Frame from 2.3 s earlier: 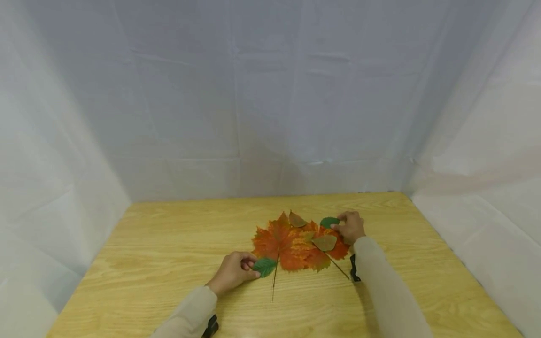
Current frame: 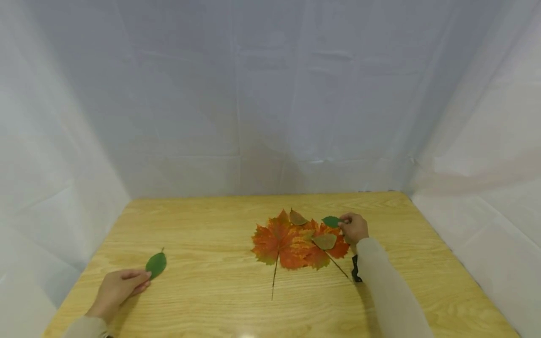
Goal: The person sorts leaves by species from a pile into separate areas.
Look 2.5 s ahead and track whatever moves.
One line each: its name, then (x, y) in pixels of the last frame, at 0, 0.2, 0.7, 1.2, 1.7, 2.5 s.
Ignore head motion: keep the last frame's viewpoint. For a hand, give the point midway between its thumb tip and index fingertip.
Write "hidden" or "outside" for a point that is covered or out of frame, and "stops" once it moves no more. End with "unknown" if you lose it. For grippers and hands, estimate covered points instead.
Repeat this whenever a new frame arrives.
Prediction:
green oval leaf: (156, 265) (156, 264) (177, 266) stops
green oval leaf: (331, 222) (332, 222) (331, 222) (332, 223) (332, 219) (314, 213)
left hand: (147, 272) (147, 272) (165, 273) stops
right hand: (330, 220) (330, 220) (330, 220) (332, 220) (334, 219) (317, 210)

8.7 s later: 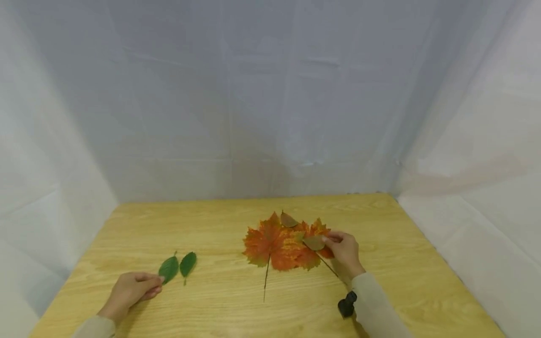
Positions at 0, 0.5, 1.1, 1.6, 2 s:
left hand: (159, 278) (158, 278) (156, 275) (191, 221) unknown

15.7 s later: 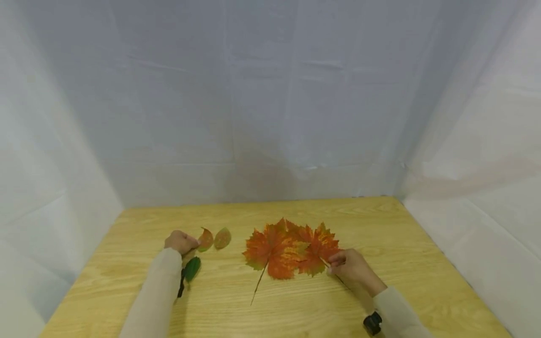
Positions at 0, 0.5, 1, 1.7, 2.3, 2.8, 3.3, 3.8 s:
left hand: (194, 242) (193, 242) (194, 241) (210, 237) (254, 279) (254, 282) (253, 278) (253, 278)
right hand: (319, 262) (321, 264) (320, 265) (320, 265) (320, 265) (319, 265) (319, 265) (330, 263)

